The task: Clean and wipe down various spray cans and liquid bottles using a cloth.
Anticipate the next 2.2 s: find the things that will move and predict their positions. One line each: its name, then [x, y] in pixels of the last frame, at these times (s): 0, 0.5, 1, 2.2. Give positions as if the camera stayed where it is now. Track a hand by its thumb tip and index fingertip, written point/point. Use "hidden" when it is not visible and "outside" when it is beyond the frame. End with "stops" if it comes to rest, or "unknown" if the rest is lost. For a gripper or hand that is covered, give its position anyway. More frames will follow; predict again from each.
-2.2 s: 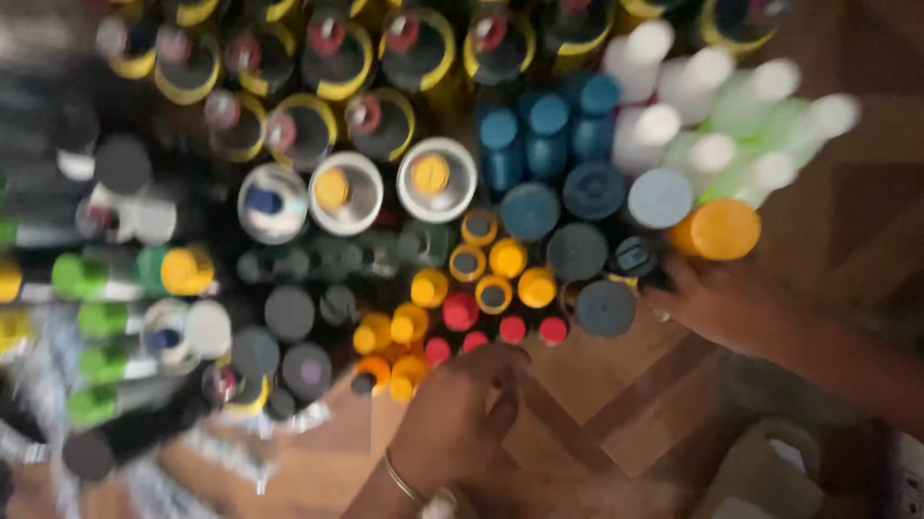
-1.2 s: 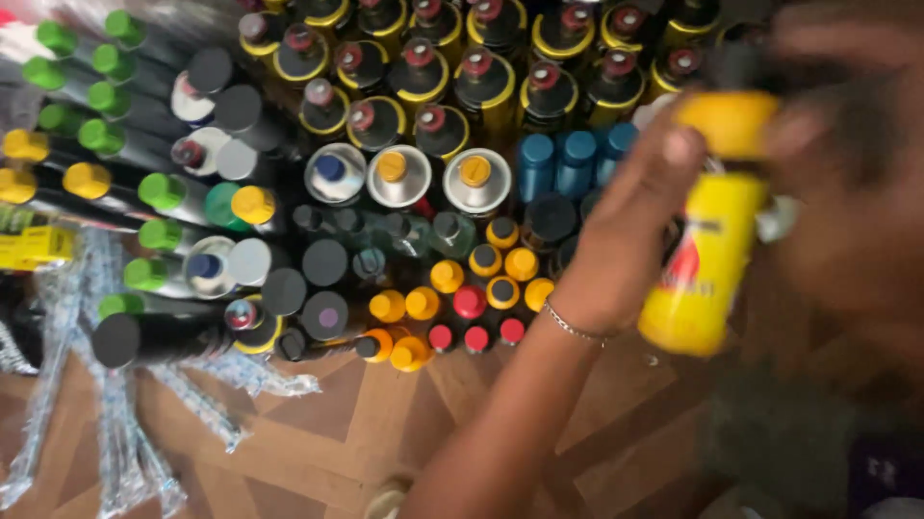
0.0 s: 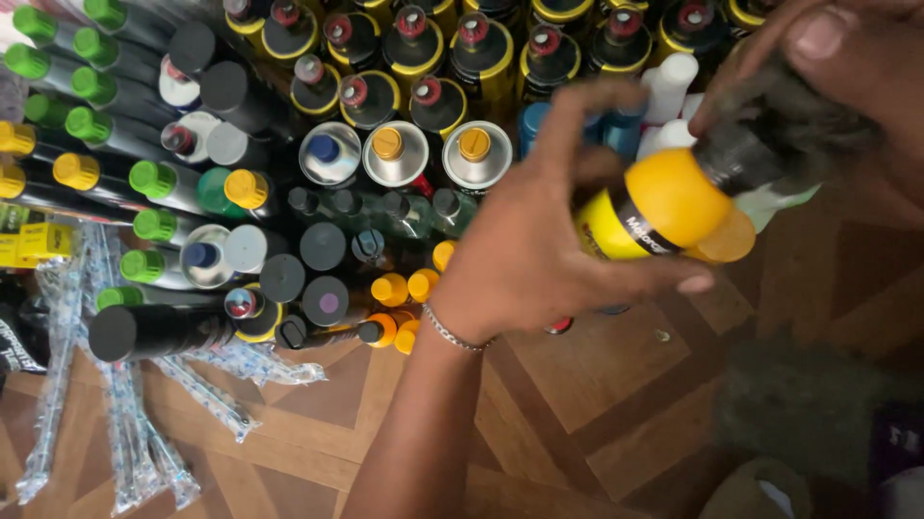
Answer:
small yellow bottle with black cap: [671, 199] [619, 217] [698, 217] [662, 290]
dark grey cloth: [794, 130] [722, 163] [816, 213] hidden
spray can with orange cap: [722, 238] [722, 238] hidden [698, 250]
left hand: [702, 286]/[633, 105] [648, 198]/[576, 64] [711, 306]/[651, 99] [609, 228]/[604, 174]
right hand: [787, 33]/[736, 79] [691, 212]/[645, 75] [718, 246]/[703, 142] [698, 253]/[688, 230]

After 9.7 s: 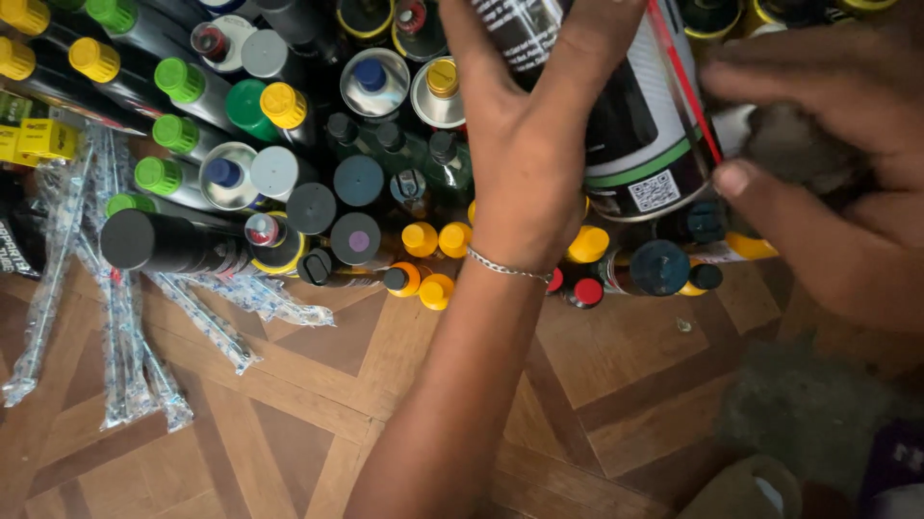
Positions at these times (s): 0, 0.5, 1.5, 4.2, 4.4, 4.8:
dark grey cloth: [801, 148] [811, 155] [829, 149] hidden [813, 80] [764, 135]
black and green spray can with red straw: [628, 94] [623, 94] [635, 107] [754, 95] [702, 134] [672, 164]
left hand: [610, 7]/outside [641, 52]/[560, 22] [663, 51]/[595, 19] [743, 192]/[712, 38] [693, 132]/[664, 17] [612, 33]/[606, 23]
right hand: [730, 166]/[726, 77] [723, 170]/[737, 158] [738, 165]/[752, 131] [740, 152]/[743, 65] [711, 159]/[712, 35] [702, 195]/[704, 77]

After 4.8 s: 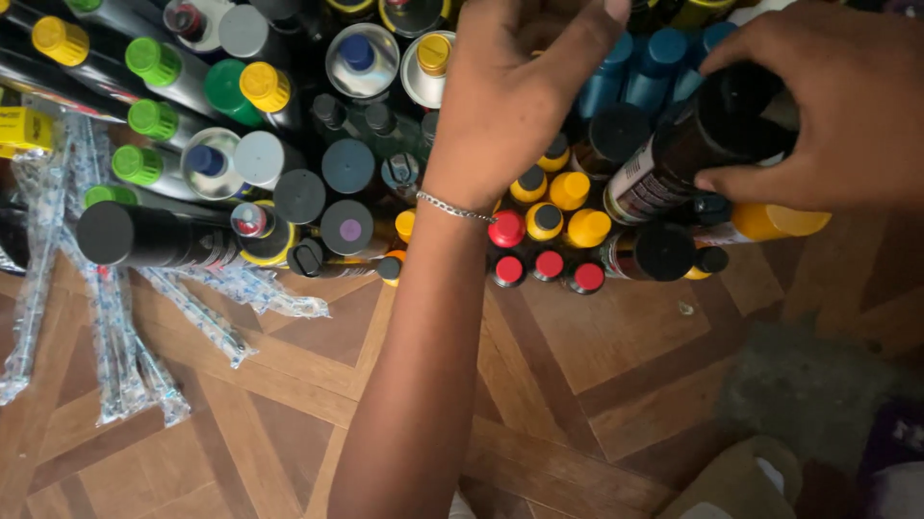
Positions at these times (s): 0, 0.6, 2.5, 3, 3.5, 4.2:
dark grey cloth: [780, 115] hidden [645, 186] [809, 75] [915, 3] [884, 5]
black and green spray can with red straw: [681, 147] [638, 187] hidden hidden hidden hidden
black and green cleaner can with red straw: [611, 140] [611, 140] [583, 103] [783, 172] [729, 123] [689, 125]
left hand: [619, 5]/outside [627, 12]/[623, 19] [520, 15]/outside [805, 91]/[758, 40] [727, 42]/outside [690, 37]/[654, 1]
right hand: [713, 180]/[716, 53] [652, 216]/[652, 151] [614, 213]/[644, 42] unknown

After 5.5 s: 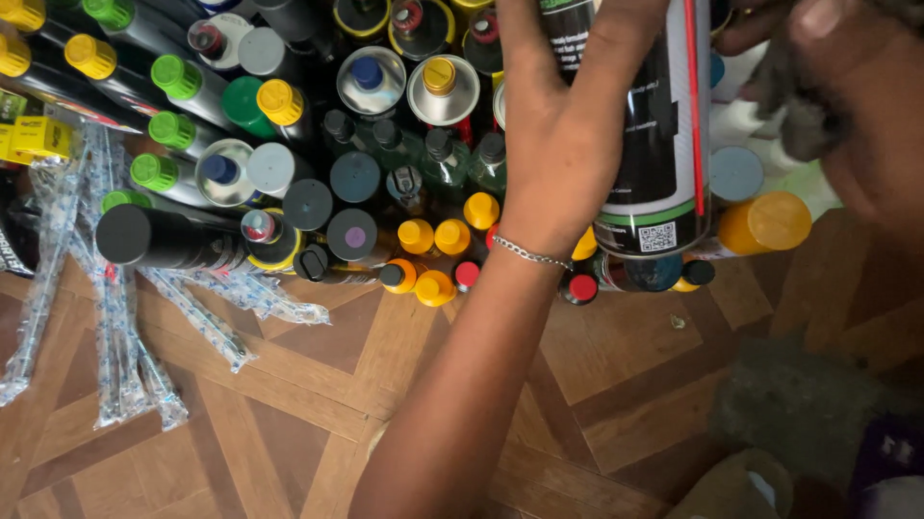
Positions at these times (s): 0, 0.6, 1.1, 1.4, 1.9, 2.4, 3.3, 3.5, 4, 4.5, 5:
dark grey cloth: [797, 94] [833, 35] [893, 26] outside outside outside outside outside outside outside hidden
black and green cleaner can with red straw: [642, 115] [647, 71] [618, 138] [618, 146] [634, 141] [676, 128] stops
spray paint can with black cap: hidden [687, 149] [679, 138] [677, 140] [850, 47] outside outside outside outside outside [732, 125]
left hand: [631, 16]/outside [691, 128]/[630, 46] [644, 169]/[611, 109] [628, 146]/[609, 108] [753, 104]/[737, 14] [893, 99]/[858, 25] outside/[841, 33] [862, 298]/[840, 53] [833, 230]/outside [774, 116]/outside [750, 90]/outside
right hand: [809, 21]/[752, 45] [753, 67]/[738, 50] [697, 177]/[671, 113] [693, 178]/[664, 117] [852, 93]/outside [866, 102]/outside outside outside/[881, 19] outside [789, 81]/outside [671, 168]/[677, 98]

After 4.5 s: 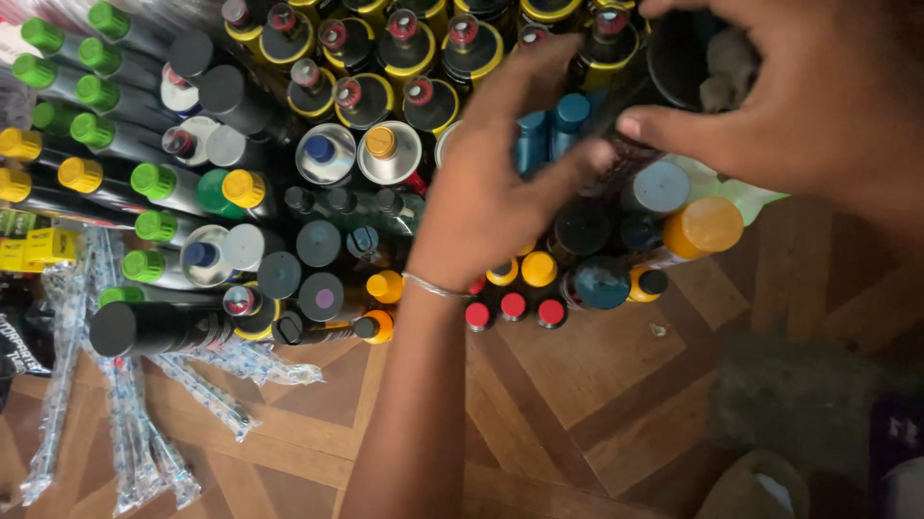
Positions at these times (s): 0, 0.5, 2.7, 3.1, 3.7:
dark grey cloth: [729, 69] hidden hidden hidden [600, 141]
spray paint can with black cap: [664, 101] [603, 166] [577, 182] hidden hidden
spray paint can with silver cap: [657, 190] hidden [692, 248] [602, 187] [462, 156]
left hand: [612, 164]/[564, 41] [584, 148]/[567, 77] [662, 227]/[688, 153] [560, 155]/[572, 58] [387, 155]/[438, 123]
right hand: [631, 128]/[651, 17] [594, 196]/[585, 135] unknown

